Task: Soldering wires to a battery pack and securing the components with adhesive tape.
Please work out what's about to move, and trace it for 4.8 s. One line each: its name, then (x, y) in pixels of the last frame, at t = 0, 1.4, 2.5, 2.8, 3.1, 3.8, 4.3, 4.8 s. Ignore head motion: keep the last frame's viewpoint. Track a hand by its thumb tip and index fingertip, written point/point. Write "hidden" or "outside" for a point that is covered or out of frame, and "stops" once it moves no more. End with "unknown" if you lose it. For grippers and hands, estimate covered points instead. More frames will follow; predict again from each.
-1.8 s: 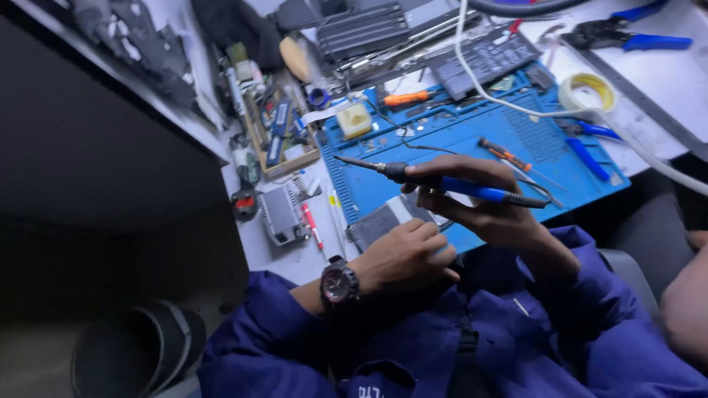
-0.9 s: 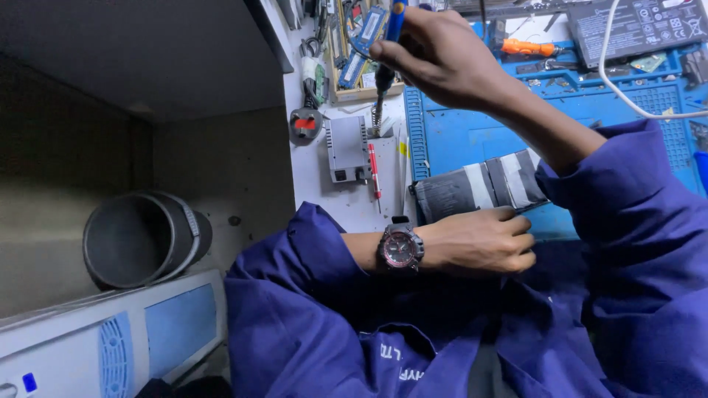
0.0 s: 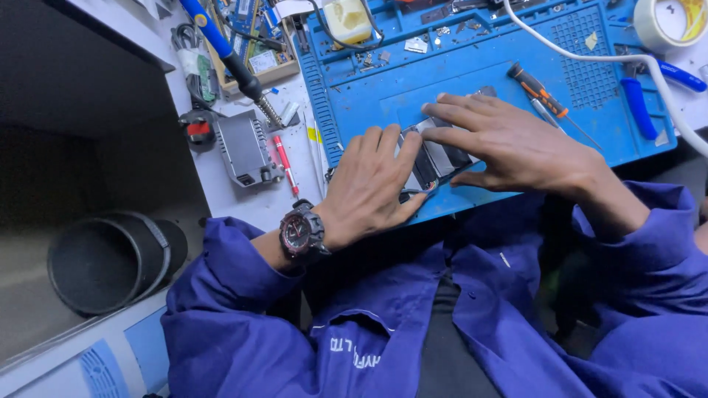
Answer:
taped black battery pack: (434, 158) (459, 115) (412, 154) (369, 185) (384, 138) (396, 147) (434, 177) (435, 178)
left hand: (429, 193)/(412, 140) (421, 184)/(427, 159) (428, 203)/(419, 181) (439, 184)/(435, 158) (410, 174)/(403, 148) (422, 171)/(415, 147) (414, 161)/(429, 161) (415, 161)/(429, 159)
right hand: (452, 186)/(420, 135) (502, 140)/(513, 111) (470, 167)/(474, 156) (449, 192)/(458, 183) (481, 169)/(476, 145) (483, 171)/(493, 139) (509, 210)/(483, 195) (500, 199)/(485, 200)

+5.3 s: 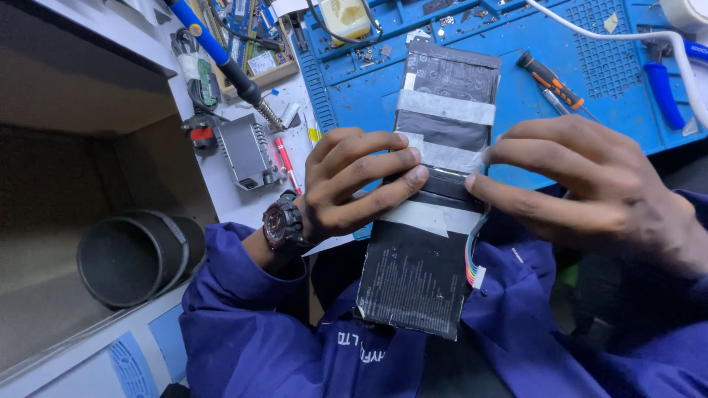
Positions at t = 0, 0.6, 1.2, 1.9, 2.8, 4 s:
taped black battery pack: (434, 186) (441, 196) (443, 172) (436, 149) (432, 151) (432, 167)
left hand: (410, 173)/(423, 174) (395, 196)/(384, 178) (427, 178)/(420, 137) (422, 150)/(418, 119) (423, 153)/(415, 113) (433, 164)/(428, 160)
right hand: (489, 197)/(475, 183) (469, 200)/(468, 204) (459, 179)/(460, 178) (461, 158)/(473, 142) (455, 149)/(468, 147) (449, 171)/(445, 156)

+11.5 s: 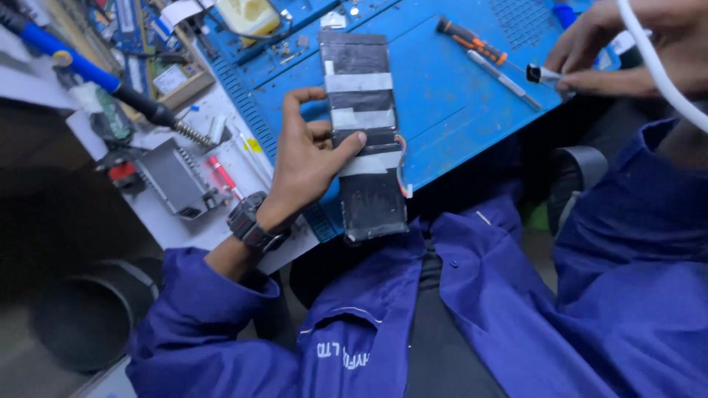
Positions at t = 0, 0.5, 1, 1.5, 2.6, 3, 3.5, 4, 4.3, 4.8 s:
black and silver adhesive sheet: (544, 75) (463, 112) (394, 147) (369, 156) (365, 138) (361, 141) (366, 140) (367, 144) (373, 155) (379, 141)
left hand: (361, 133)/(331, 99) (357, 138)/(325, 84) (395, 178)/(373, 125) (367, 145)/(348, 134) (376, 164)/(367, 164) (376, 162)/(368, 168) (377, 164)/(368, 172) (379, 165)/(372, 173) (378, 178)/(366, 185) (382, 174)/(377, 171)
right hand: (546, 91)/(565, 93) (482, 132)/(460, 102) (401, 169)/(400, 140) (387, 182)/(390, 151) (380, 161)/(386, 157) (384, 155)/(392, 161) (391, 145)/(398, 147) (388, 160)/(390, 152) (391, 159)/(398, 165) (410, 147)/(412, 153)

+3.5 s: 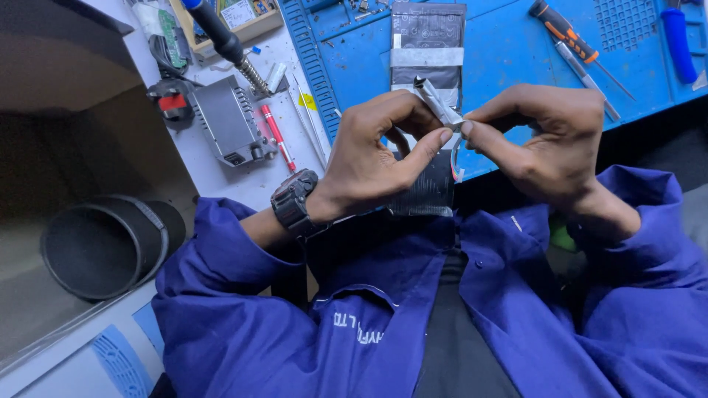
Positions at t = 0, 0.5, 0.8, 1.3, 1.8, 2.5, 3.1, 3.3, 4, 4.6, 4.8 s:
black and silver adhesive sheet: (439, 104) (440, 108) (443, 121) (457, 106) (455, 101) (448, 119) (458, 114) (452, 118) stops
left hand: (448, 132)/(436, 139) (449, 134)/(439, 140) (444, 147)/(431, 153) (453, 142)/(448, 139) (454, 129)/(444, 132) (446, 143)/(434, 147) (455, 143)/(448, 126) (452, 131)/(442, 132) (423, 126)/(424, 128) (444, 130)/(439, 137) (438, 129)/(434, 136)
right hand: (462, 116)/(470, 119) (457, 130)/(462, 122) (460, 130)/(467, 138) (487, 119)/(488, 127) (471, 127)/(476, 130) (461, 127)/(471, 136) (483, 121)/(492, 133) (469, 127)/(479, 137) (483, 124)/(492, 134) (459, 124)/(467, 129) (467, 120)/(473, 127)

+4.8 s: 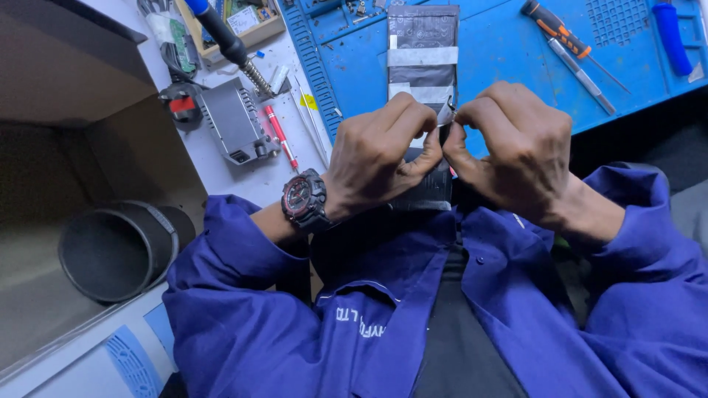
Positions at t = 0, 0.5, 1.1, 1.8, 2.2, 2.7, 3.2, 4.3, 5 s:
black and silver adhesive sheet: (445, 117) (450, 134) (449, 133) (449, 144) (457, 126) (457, 136) (461, 119) (482, 114) (453, 86)
left hand: (431, 125)/(427, 131) (428, 125)/(425, 127) (447, 130)/(437, 127) (430, 121)/(428, 126) (427, 113)/(422, 114) (467, 161)/(437, 118) (443, 127)/(449, 106) (442, 123)/(431, 143) (431, 98)/(422, 116)
right hand: (460, 116)/(466, 123) (477, 116)/(487, 129) (460, 128)/(467, 140) (470, 130)/(480, 141) (490, 122)/(492, 133) (473, 125)/(478, 135) (479, 106)/(496, 112) (495, 85)/(507, 67) (486, 63)/(447, 71)

